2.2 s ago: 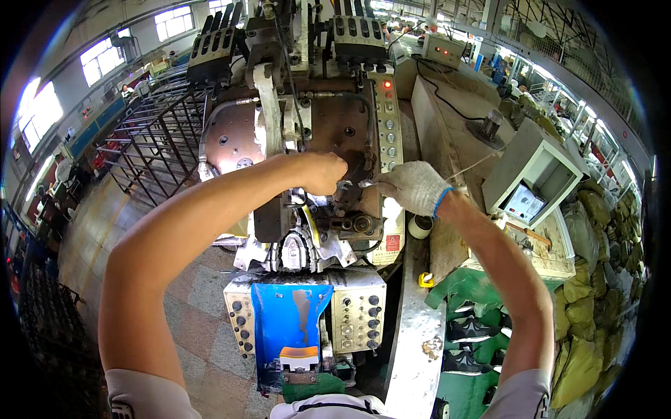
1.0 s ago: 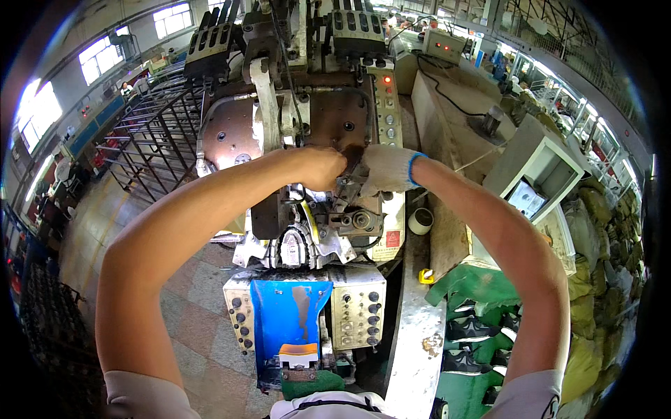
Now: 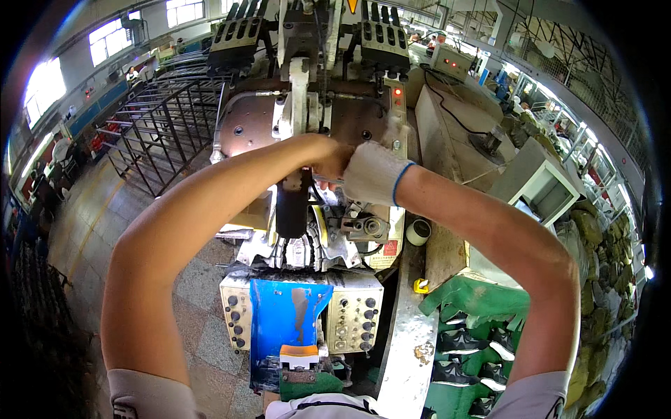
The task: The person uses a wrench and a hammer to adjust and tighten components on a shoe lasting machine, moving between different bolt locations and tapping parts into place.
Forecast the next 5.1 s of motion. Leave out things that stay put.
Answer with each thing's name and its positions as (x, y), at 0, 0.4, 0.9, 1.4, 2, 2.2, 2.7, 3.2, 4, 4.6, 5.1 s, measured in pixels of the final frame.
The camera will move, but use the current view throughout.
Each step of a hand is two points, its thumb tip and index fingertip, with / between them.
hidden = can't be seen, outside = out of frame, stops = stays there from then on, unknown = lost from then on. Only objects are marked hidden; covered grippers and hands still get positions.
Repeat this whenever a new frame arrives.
short open-end wrench: (329, 180) (336, 181) hidden hidden (342, 174) (345, 178) (336, 177) (359, 179) (384, 215) (380, 229) (370, 213)
long combination wrench with ring end: (390, 141) (392, 137) (362, 129) (359, 116) (350, 114) (364, 129) (389, 161) (415, 240) (422, 264) (422, 258) (426, 245)
left hand: (342, 181)/(337, 189) (340, 181)/(337, 186) (331, 190)/(325, 184) (334, 188)/(325, 180) (321, 175)/(315, 172) (322, 174)/(316, 173) (325, 181)/(316, 176) (346, 184)/(336, 180) (373, 214)/(354, 214) (367, 225)/(356, 219) (362, 215)/(348, 210)
right hand: (357, 185)/(361, 183) (375, 179)/(373, 174) (362, 179)/(363, 174) (372, 172)/(368, 163) (363, 146)/(359, 135) (367, 156)/(358, 140) (393, 167)/(394, 152) (417, 230)/(410, 234) (414, 268)/(414, 252) (414, 265)/(412, 248) (419, 250)/(414, 243)

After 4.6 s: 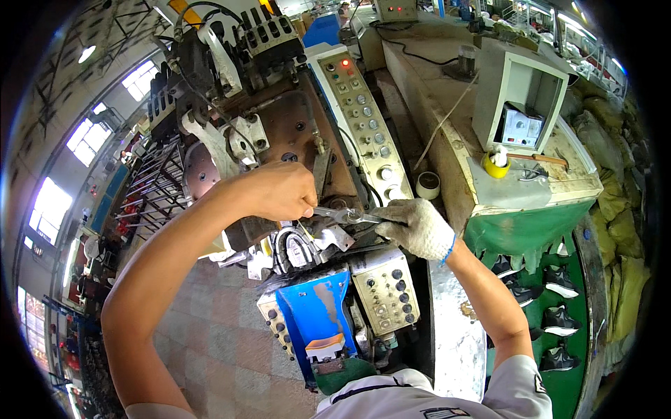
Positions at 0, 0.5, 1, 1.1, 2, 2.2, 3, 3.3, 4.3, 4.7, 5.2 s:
short open-end wrench: (322, 212) (313, 200) (277, 157) (274, 155) (269, 156) (272, 155) (277, 159) (268, 161) (278, 167) stops
long combination wrench with ring end: (390, 221) (394, 205) (382, 207) (382, 209) (380, 227) (378, 228) (381, 243) (397, 247) (341, 130) (344, 132) (304, 120)
left hand: (305, 214)/(294, 212) (303, 205)/(292, 206) (282, 166)/(279, 169) (278, 162)/(278, 163) (270, 166)/(266, 157) (272, 165)/(263, 154) (271, 172)/(262, 164) (267, 177)/(254, 171) (268, 176)/(262, 176) stops
right hand: (382, 231)/(378, 214) (385, 213)/(383, 207) (376, 214)/(375, 206) (376, 216)/(375, 208) (374, 231)/(370, 227) (373, 231)/(369, 226) (374, 247)/(372, 239) (389, 252)/(387, 248) (343, 130)/(340, 125) (337, 142)/(335, 134) (315, 116)/(318, 112)

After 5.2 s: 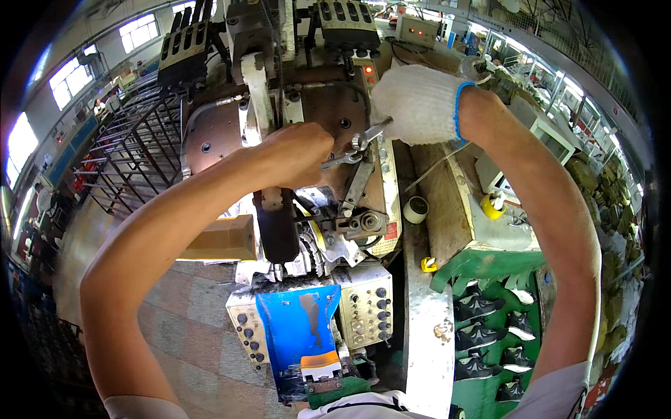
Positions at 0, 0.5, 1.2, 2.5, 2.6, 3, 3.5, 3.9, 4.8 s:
short open-end wrench: (329, 162) (334, 163) (335, 163) (345, 170) (342, 175) (338, 175) (329, 181) (323, 182) (317, 183)
long combination wrench with ring end: (386, 124) (371, 132) (362, 144) (394, 143) (385, 153) (366, 170) (352, 176) (349, 175) (351, 170)
left hand: (313, 171)/(304, 167) (316, 168)/(322, 168) (317, 172)/(312, 174) (332, 184)/(322, 175) (329, 186)/(318, 172) (325, 188)/(316, 178) (319, 191)/(316, 176) (319, 192)/(310, 178) (350, 159)/(347, 148)
right hand: (403, 125)/(402, 121) (390, 128)/(388, 125) (387, 143)/(389, 140) (371, 162)/(368, 164) (368, 176)/(371, 168) (358, 182)/(356, 178) (350, 184)/(345, 177) (348, 183)/(342, 180) (346, 192)/(344, 188)

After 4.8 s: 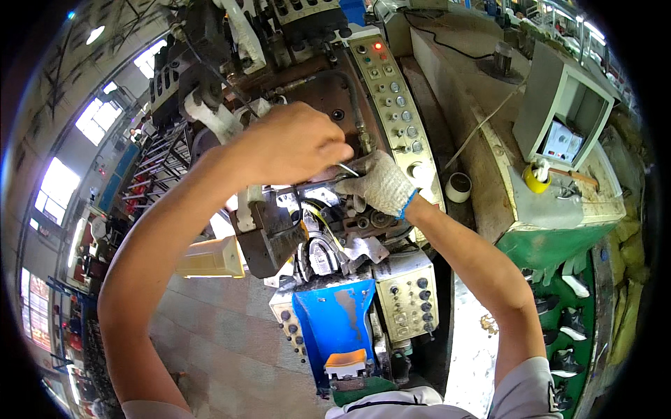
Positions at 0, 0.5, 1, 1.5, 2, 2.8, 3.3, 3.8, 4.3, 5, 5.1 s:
short open-end wrench: (312, 185) (321, 185) (316, 184) (308, 186) (301, 187) (295, 190) stops
long combination wrench with ring end: (343, 167) (313, 163) (228, 128) (282, 154) (306, 158) (324, 148) (313, 160) (303, 171) (287, 175) (280, 178) (280, 176)
left hand: (330, 158)/(330, 145) (275, 161)/(275, 156) (179, 79)/(189, 79) (272, 160)/(267, 164) (308, 168)/(322, 152) (326, 160)/(317, 154) (339, 165)/(329, 154) (316, 180)/(293, 175) (280, 182)/(257, 181) (256, 161)/(228, 180) (244, 157)/(222, 179)
right hand: (345, 190)/(345, 185) (342, 188)/(344, 180) (338, 186)/(341, 176) (330, 185)/(332, 175) (324, 193)/(321, 178) (325, 193)/(323, 177) (322, 194)/(319, 175) (331, 189)/(325, 179) (347, 178)/(330, 174) (337, 154)/(334, 156) (340, 153)/(338, 154)

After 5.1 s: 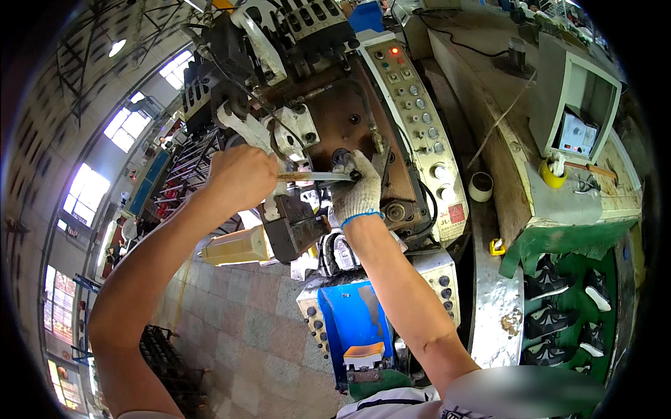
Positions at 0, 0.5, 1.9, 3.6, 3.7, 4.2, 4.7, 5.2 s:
long combination wrench with ring end: (301, 176) (290, 180) (288, 184) (295, 184) (294, 189) stops
left hand: (269, 160)/(251, 179) (268, 165)/(255, 190) (269, 170)/(259, 190) (273, 152)/(254, 182) (271, 157)/(250, 184) (277, 157)/(246, 182) (277, 160)/(245, 184) (278, 163)/(247, 188)

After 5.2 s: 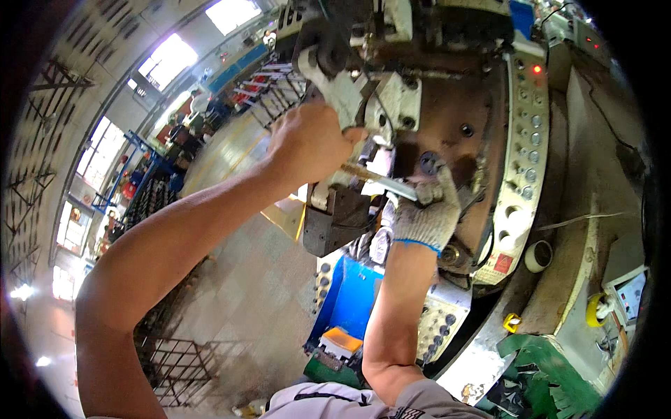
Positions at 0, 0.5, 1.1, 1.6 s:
long combination wrench with ring end: (367, 175) (375, 167) (390, 176) (395, 173)
left hand: (364, 133)/(318, 142) (380, 139)/(325, 151) (375, 184)/(348, 167) (381, 171)/(361, 160)
right hand: (444, 168)/(442, 172) (444, 158)/(442, 171) (476, 188)/(451, 164) (414, 180)/(411, 175)

